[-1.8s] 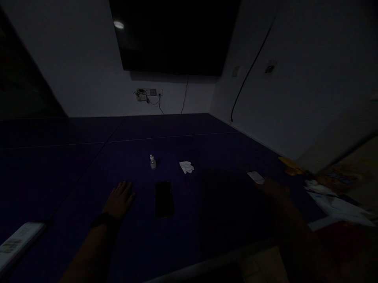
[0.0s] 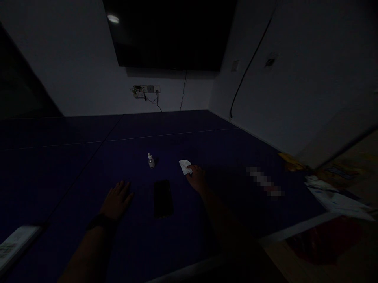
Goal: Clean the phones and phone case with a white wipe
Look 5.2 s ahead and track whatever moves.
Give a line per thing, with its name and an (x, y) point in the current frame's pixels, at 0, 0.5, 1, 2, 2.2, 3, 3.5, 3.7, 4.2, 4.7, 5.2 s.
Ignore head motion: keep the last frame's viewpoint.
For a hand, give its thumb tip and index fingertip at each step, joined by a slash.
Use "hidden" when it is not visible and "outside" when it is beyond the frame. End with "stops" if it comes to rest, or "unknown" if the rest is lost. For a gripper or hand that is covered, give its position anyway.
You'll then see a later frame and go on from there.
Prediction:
white wipe: (185, 167) (190, 165) (188, 164) (188, 164) (188, 164) (188, 163) stops
left hand: (131, 194)/(129, 184) (131, 194)/(129, 184) (136, 193)/(131, 185) (135, 196)/(135, 185) (136, 195)/(136, 185) (136, 187)/(140, 178) stops
right hand: (188, 174)/(186, 169) (192, 171)/(191, 166) (190, 171)/(189, 166) (188, 171)/(189, 166) (188, 170)/(189, 166) (189, 169)/(189, 164) (190, 168)/(192, 159) (189, 169)/(190, 160) (188, 171)/(188, 163) (186, 172)/(182, 166) (182, 179)/(176, 173)

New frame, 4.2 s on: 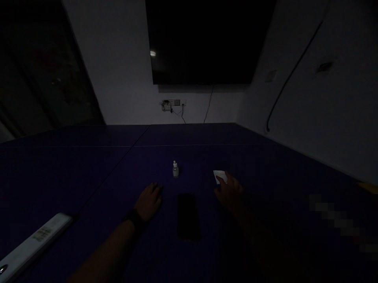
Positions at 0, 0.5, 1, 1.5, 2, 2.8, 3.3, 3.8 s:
left hand: (159, 196)/(162, 187) (159, 196)/(162, 187) (159, 196)/(162, 187) (159, 196)/(162, 187) (159, 196)/(162, 187) (176, 210)/(177, 196) (175, 207)/(177, 197) (174, 206)/(177, 197)
right hand: (217, 188)/(217, 177) (214, 188)/(209, 179) (210, 195)/(202, 188) (210, 195)/(202, 188) (209, 195)/(202, 188) (187, 218)/(186, 195) (191, 181)/(188, 177) (174, 163)/(173, 160)

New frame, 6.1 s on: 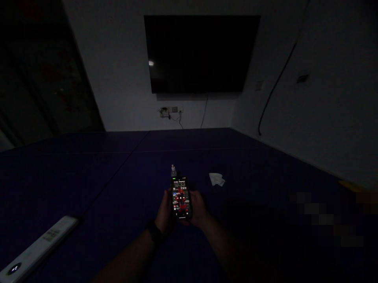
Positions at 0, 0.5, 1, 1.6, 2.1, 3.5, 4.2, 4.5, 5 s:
blue-gray smartphone: (181, 198) (180, 199) (182, 197) (181, 197) (182, 207) (178, 203) (178, 207) (178, 212) (182, 212)
patterned phone case: (181, 198) (180, 199) (182, 197) (181, 197) (182, 207) (178, 203) (178, 207) (178, 212) (182, 212)
left hand: (168, 190)/(181, 188) (170, 190)/(184, 191) (171, 192)/(182, 188) (178, 195)/(182, 195) (179, 205)/(178, 212) (179, 205)/(175, 214) (180, 205)/(176, 213) (180, 200)/(176, 209) (184, 196)/(180, 207)

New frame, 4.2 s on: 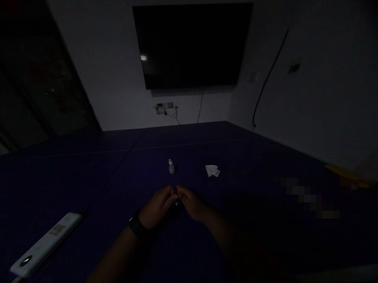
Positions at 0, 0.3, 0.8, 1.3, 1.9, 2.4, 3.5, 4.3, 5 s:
blue-gray smartphone: (175, 197) (176, 201) (180, 201) (181, 203) (181, 204) (182, 198) (197, 201) (191, 203) (190, 204)
patterned phone case: (175, 197) (176, 201) (180, 201) (181, 203) (177, 198) (178, 196) (171, 199) (166, 205) (166, 206)
left hand: (177, 195)/(174, 202) (177, 190)/(174, 199) (180, 187)/(178, 196) (184, 189)/(180, 199) (177, 181)/(178, 188) (183, 183)/(187, 190) (168, 189)/(169, 192) (161, 196)/(164, 198) (161, 196)/(164, 198)
right hand: (177, 193)/(179, 202) (178, 198)/(177, 196) (174, 202)/(179, 192) (177, 201)/(182, 200) (174, 211)/(186, 201) (177, 206)/(184, 189) (194, 178)/(192, 181) (188, 184)/(186, 187) (189, 187)/(187, 187)

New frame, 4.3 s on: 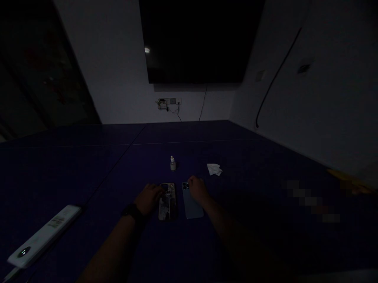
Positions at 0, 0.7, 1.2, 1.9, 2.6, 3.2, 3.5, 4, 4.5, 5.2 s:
white wipe: (214, 169) (214, 169) (214, 169) (214, 169) (212, 167) (212, 169) (212, 168) (212, 165) (209, 163) (197, 163)
left hand: (162, 192)/(165, 195) (162, 192)/(165, 194) (162, 193)/(165, 194) (161, 192)/(165, 190) (159, 187)/(162, 185) (153, 179)/(156, 178) (154, 183)/(157, 181) (154, 182)/(158, 181) (155, 183)/(158, 182) (166, 163)/(166, 163)
right hand: (189, 181)/(187, 184) (190, 184)/(188, 185) (189, 183)/(188, 185) (193, 180)/(192, 180) (212, 173)/(212, 170) (215, 168)/(214, 165) (209, 173)/(212, 169) (215, 164)/(212, 165) (210, 164)/(210, 163) (201, 162)/(200, 159)

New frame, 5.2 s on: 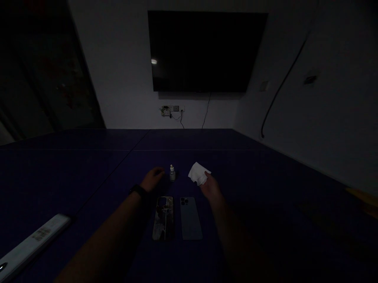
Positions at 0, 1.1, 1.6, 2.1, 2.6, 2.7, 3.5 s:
white wipe: (198, 174) (188, 178) stops
white dropper cap: (172, 167) (173, 155) (185, 161) (190, 167) (183, 168) (183, 169) (171, 156)
left hand: (165, 172)/(165, 172) (173, 153)/(172, 154) (185, 157)/(185, 160) (189, 164)/(190, 165) (183, 167)/(184, 168) (182, 167)/(182, 168) (170, 153)/(171, 156)
right hand: (203, 172)/(202, 169) (192, 176)/(191, 173) (192, 176)/(190, 172) unknown

